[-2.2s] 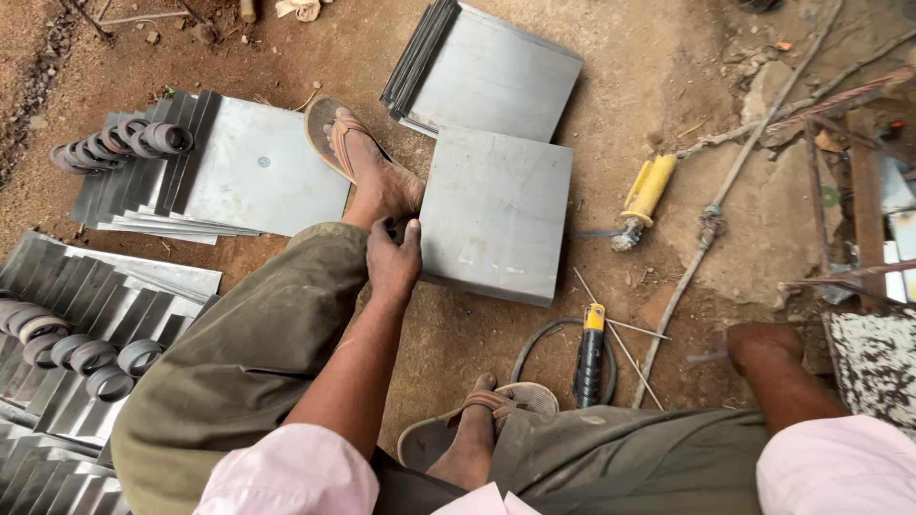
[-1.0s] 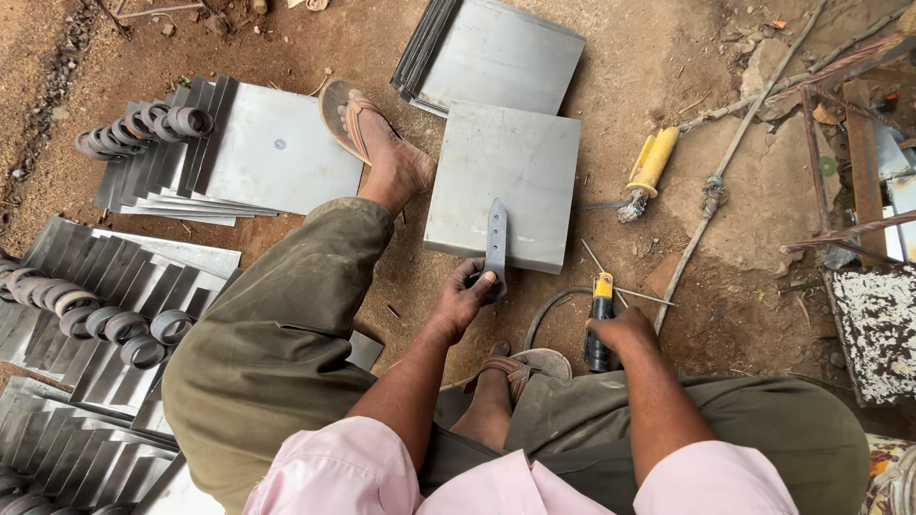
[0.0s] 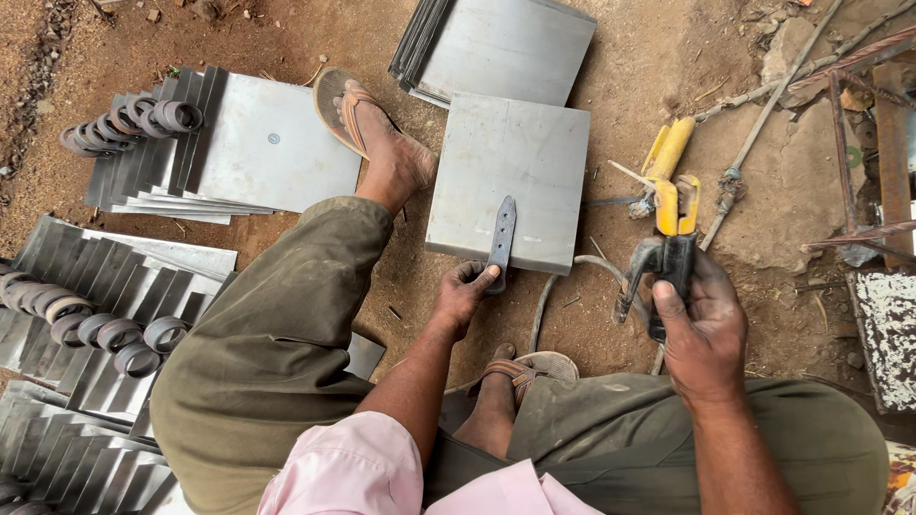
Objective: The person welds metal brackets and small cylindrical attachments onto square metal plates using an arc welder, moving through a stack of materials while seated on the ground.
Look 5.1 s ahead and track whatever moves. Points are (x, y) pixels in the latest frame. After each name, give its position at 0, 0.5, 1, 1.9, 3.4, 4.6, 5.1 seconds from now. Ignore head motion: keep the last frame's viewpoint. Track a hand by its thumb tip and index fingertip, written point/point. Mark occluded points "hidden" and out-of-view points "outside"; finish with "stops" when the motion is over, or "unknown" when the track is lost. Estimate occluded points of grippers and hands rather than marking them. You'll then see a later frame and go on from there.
yellow and black welding electrode holder: (673, 257) (673, 272) (659, 267) (620, 230) (602, 210) stops
right hand: (655, 284)/(670, 244) (681, 284)/(677, 258) (647, 279)/(654, 257) (586, 253)/(631, 201) (569, 238)/(602, 191) stops

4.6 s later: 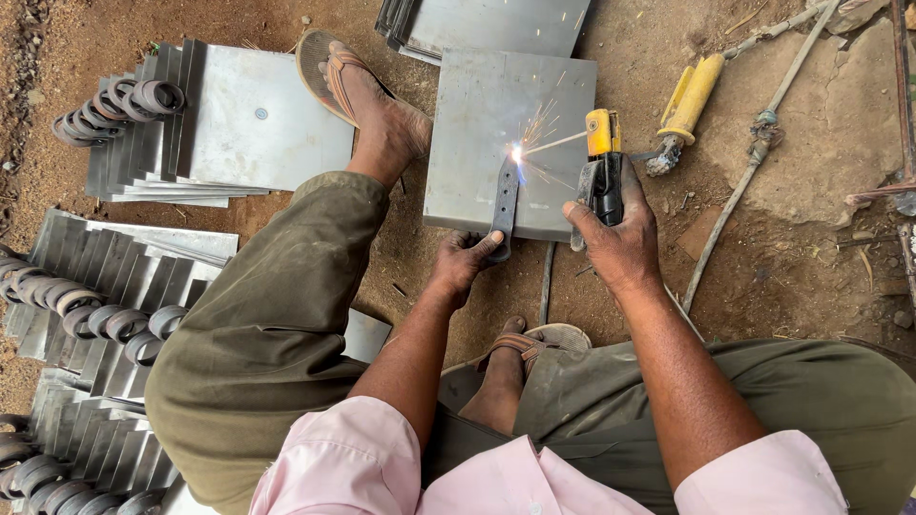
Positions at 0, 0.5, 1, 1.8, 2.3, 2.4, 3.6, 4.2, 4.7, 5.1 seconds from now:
yellow and black welding electrode holder: (604, 175) (604, 175) (607, 169) (697, 306) (675, 316) stops
left hand: (498, 236)/(494, 229) (498, 235)/(494, 230) (500, 234)/(496, 230) (498, 243)/(495, 241) (486, 237)/(486, 236) (483, 235)/(486, 235) (478, 240)/(445, 221) (475, 242)/(446, 223) (504, 267)/(418, 200) (496, 260)/(413, 201)
right hand: (567, 208)/(603, 157) (566, 208)/(605, 158) (567, 207)/(596, 163) (657, 296)/(725, 287) (546, 241)/(582, 222) (550, 241)/(568, 228) (501, 261)/(598, 214) (504, 265)/(598, 217) (523, 260)/(601, 210) (514, 260)/(603, 212)

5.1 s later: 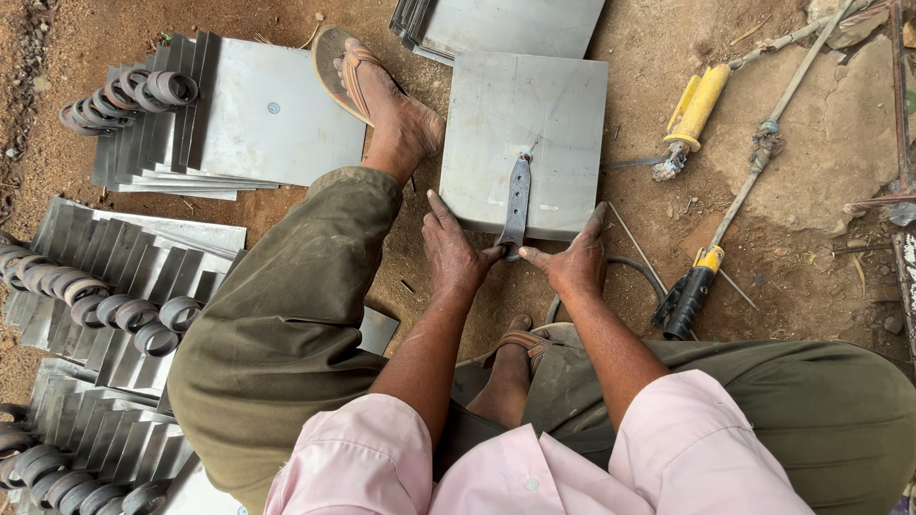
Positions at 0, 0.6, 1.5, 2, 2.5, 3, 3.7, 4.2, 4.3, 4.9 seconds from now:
square metal plate with folded edge: (525, 146) (522, 147) (504, 173) (504, 207) (500, 222) (494, 196) (482, 192) stops
pointed metal bracket with ring end: (517, 207) (517, 207) (535, 63) (525, 97) (519, 115) (524, 99) (518, 97) stops
yellow and black welding electrode holder: (691, 293) (691, 293) (691, 293) (690, 256) (686, 268) (649, 171) (563, 135) (567, 131) stops
left hand: (504, 252)/(424, 192) (487, 252)/(429, 188) (462, 74)/(431, 62) (454, 149)/(433, 106) (455, 236)/(435, 194) (451, 191)/(434, 154) (437, 182)/(423, 150) (442, 180)/(425, 145) stops
right hand: (520, 252)/(608, 206) (544, 232)/(611, 196) (591, 95)/(609, 123) (695, 208)/(739, 235) (668, 279)/(699, 282) (625, 197)/(653, 147) (562, 187)/(588, 103) stops

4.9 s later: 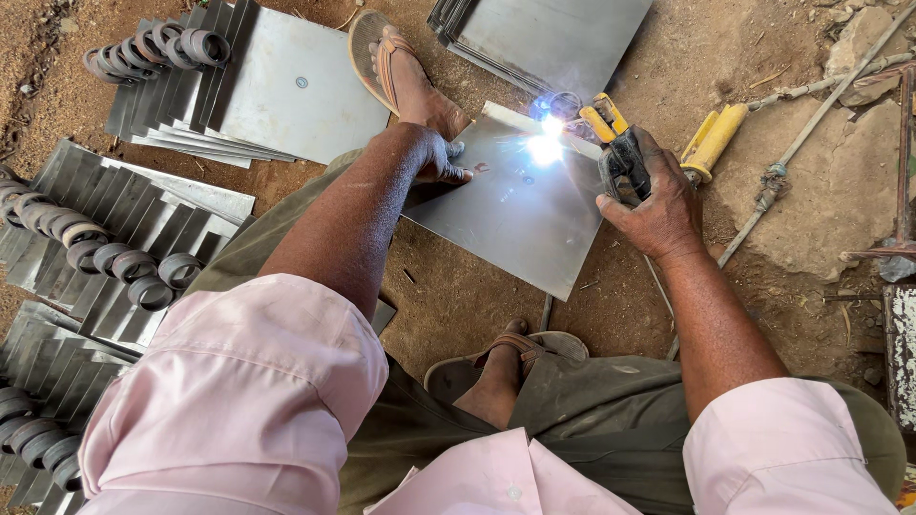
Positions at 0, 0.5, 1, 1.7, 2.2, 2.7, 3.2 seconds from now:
square metal plate with folded edge: (512, 197) (512, 195) (511, 197) (508, 154) (269, 26) (329, 53) (376, 117)
pointed metal bracket with ring end: (564, 109) (564, 107) (562, 107) (502, 48) outside hidden hidden
yellow and black welding electrode holder: (621, 153) (620, 152) (612, 154) (650, 268) (632, 294) (666, 307) hidden
left hand: (472, 184)/(457, 143) (474, 181)/(460, 144) (473, 186)/(457, 146) (457, 144)/(463, 156) (271, 49)/(276, 65) (319, 89)/(337, 105) (399, 143)/(380, 108)
right hand: (603, 202)/(642, 126) (603, 205)/(640, 126) (598, 206)/(632, 126) (627, 272)/(645, 278) (617, 280)/(639, 288) (509, 342)/(535, 332) outside

